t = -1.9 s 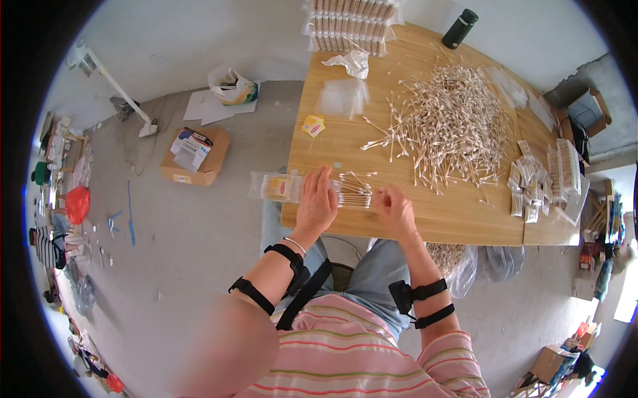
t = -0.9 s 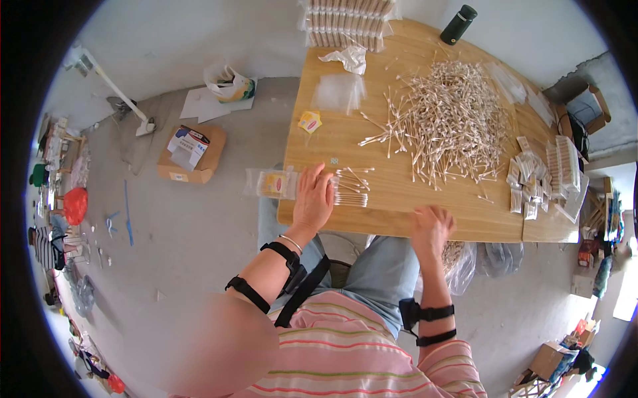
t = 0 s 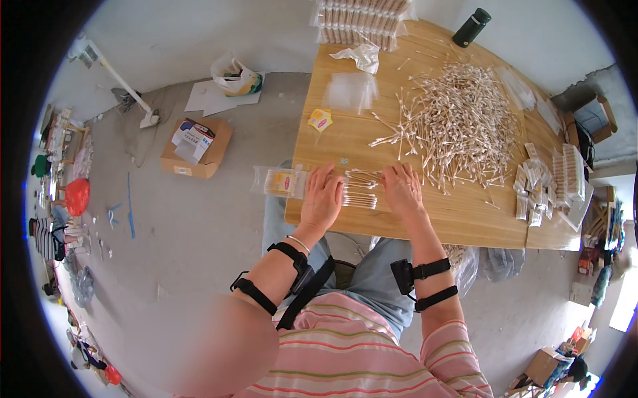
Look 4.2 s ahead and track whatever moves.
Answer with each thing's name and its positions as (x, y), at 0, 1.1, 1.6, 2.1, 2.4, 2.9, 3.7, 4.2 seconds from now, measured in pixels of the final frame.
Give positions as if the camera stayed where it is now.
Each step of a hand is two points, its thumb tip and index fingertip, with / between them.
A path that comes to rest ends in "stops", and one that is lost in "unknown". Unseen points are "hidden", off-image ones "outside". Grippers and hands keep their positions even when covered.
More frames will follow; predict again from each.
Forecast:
bundle of cotton swabs: (361, 190) (351, 188) (360, 191) (389, 214) (389, 214) (389, 214) (389, 214) (361, 192)
single cotton swab: hidden hidden (400, 191) (406, 203) (398, 210) (387, 219) (371, 230) hidden
left hand: (340, 185)/(339, 179) (336, 184)/(338, 167) (335, 182)/(338, 167) (390, 219)/(386, 194) (386, 209)/(382, 204) (387, 219)/(384, 214) (369, 224)/(368, 222) (330, 196)/(327, 181)
right hand: (385, 180)/(385, 177) (359, 192)/(361, 190) (398, 193)/(398, 186) (412, 204)/(417, 204) (399, 213)/(403, 211) (387, 231)/(382, 225) (373, 235)/(369, 237) (364, 195)/(366, 186)

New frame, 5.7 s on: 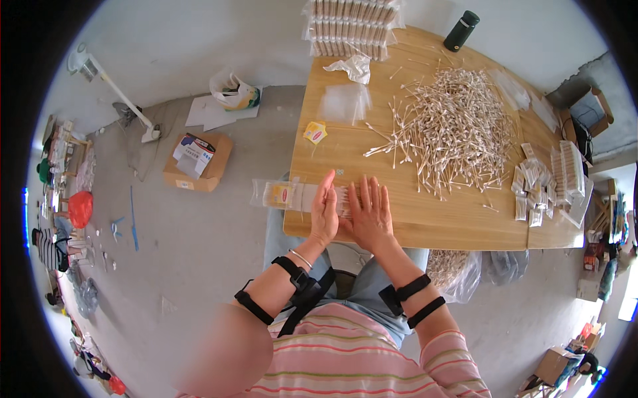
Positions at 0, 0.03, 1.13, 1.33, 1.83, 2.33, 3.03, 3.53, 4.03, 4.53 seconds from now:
bundle of cotton swabs: (345, 201) (345, 200) (352, 194) (359, 194) (358, 193) (347, 196) (345, 199) (350, 199) (344, 199) (345, 199)
right hand: (340, 219)/(354, 184) (341, 217)/(355, 182) (346, 211)/(363, 180) (385, 183)/(395, 167) (389, 181)/(391, 164) (355, 190)/(354, 175) (349, 198)/(366, 172) (356, 202)/(367, 177) (351, 202)/(368, 174) (363, 193)/(367, 173)

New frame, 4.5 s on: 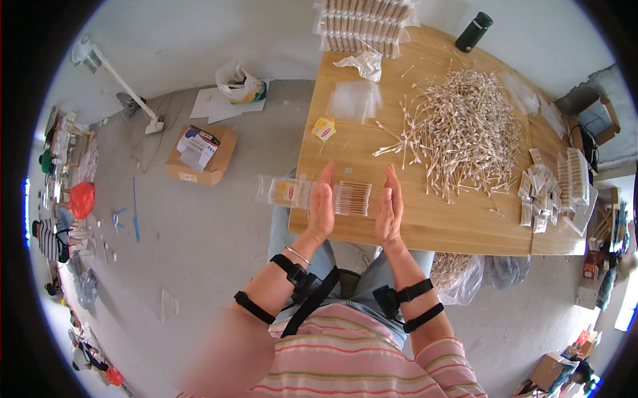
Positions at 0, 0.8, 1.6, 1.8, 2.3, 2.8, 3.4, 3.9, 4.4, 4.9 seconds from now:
bundle of cotton swabs: (352, 198) (347, 198) (341, 197) (344, 198) (345, 197) (343, 195) stops
left hand: (321, 183)/(330, 162) (325, 184)/(332, 164) (321, 181)/(331, 163) (324, 183)/(331, 165) (325, 179)/(334, 162) (337, 229)/(337, 209) (344, 235)/(340, 205) (348, 236)/(342, 204) (353, 233)/(342, 200) (355, 229)/(342, 194)
right hand: (370, 192)/(374, 172) (370, 186)/(365, 169) (341, 205)/(350, 178) (356, 191)/(363, 168) (339, 224)/(357, 186) (335, 228)/(356, 185) (337, 229)/(356, 185) (336, 227)/(356, 184) (339, 226)/(355, 185) (344, 224)/(355, 185)

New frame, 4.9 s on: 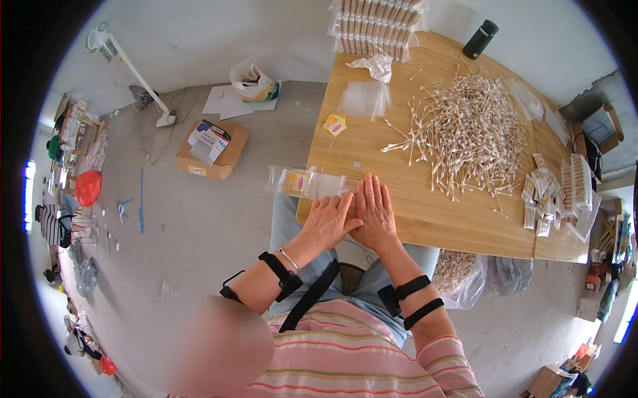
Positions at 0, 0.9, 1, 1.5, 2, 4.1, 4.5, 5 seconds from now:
bundle of cotton swabs: (349, 186) (351, 189) (351, 189) (352, 189) (348, 194) (337, 188) (333, 190) (331, 189)
left hand: (361, 222)/(350, 188) (348, 209)/(349, 181) (347, 208)/(350, 182) (346, 205)/(347, 180) (350, 176)/(348, 169) (329, 185)/(333, 165) (318, 173)/(324, 159) (314, 177)/(322, 161)
right hand: (350, 218)/(363, 181) (342, 220)/(363, 181) (342, 220)/(363, 181) (340, 220)/(363, 181) (336, 223)/(364, 181) (329, 208)/(349, 181) (326, 208)/(347, 181) (322, 209)/(343, 181)

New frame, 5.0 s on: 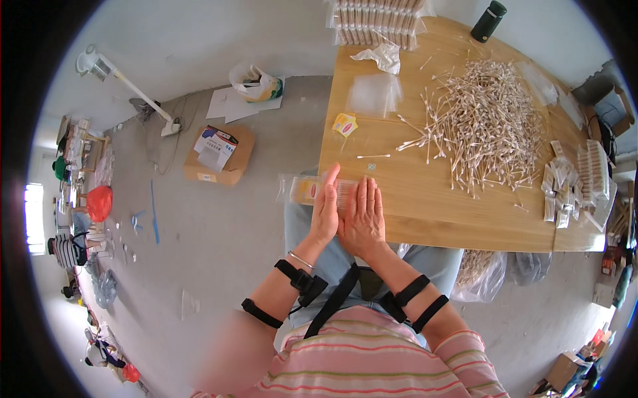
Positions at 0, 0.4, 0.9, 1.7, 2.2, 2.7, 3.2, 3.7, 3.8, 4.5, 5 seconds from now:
bundle of cotton swabs: (346, 195) (342, 195) (330, 194) (320, 193) (332, 195) (313, 192) (313, 192) (313, 190) (309, 192) stops
single cotton swab: (374, 156) (374, 156) (374, 156) (374, 156) (374, 156) (374, 156) (374, 156) (374, 156) (374, 156) (384, 186) (390, 206)
left hand: (327, 186)/(335, 166) (296, 183)/(285, 165) (297, 177)/(305, 168) (281, 179)/(302, 163) (284, 181)/(304, 165) (286, 182)/(304, 164) (296, 178)/(306, 162) (290, 178)/(304, 163) (290, 181)/(302, 165) (371, 197)/(371, 187) (385, 206)/(380, 203)
right hand: (338, 216)/(358, 184) (335, 219)/(356, 185) (325, 218)/(347, 183) (316, 216)/(338, 181) (324, 200)/(344, 170) (313, 194)/(328, 168) (319, 184)/(327, 162) (337, 186)/(339, 163) (324, 189)/(331, 165) (384, 204)/(384, 198) (398, 153)/(407, 138)

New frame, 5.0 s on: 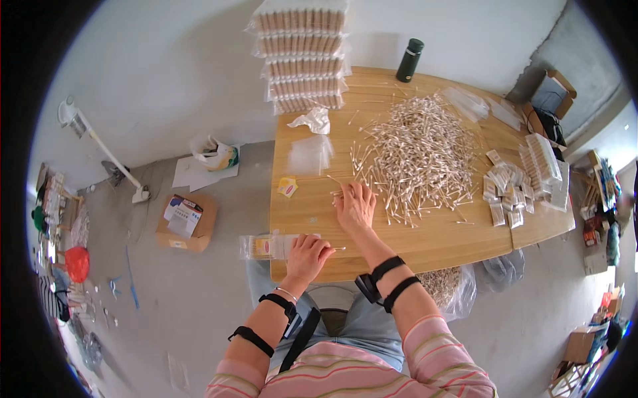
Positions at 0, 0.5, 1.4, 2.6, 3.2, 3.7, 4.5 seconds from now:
small bunch of cotton swabs: (349, 192) (373, 217) (339, 211) (336, 222) (339, 243) (330, 242) (331, 241)
left hand: (332, 250)/(326, 248) (331, 250)/(325, 247) (332, 250)/(325, 246) (328, 247)/(329, 243) (328, 246)/(328, 234) (328, 249)/(327, 236) (327, 248)/(322, 219)
right hand: (337, 201)/(343, 186) (366, 228)/(366, 215) (344, 215)/(340, 212) (344, 223)/(344, 218) (360, 240)/(361, 225) (341, 227)/(344, 214) (343, 244)/(352, 219)

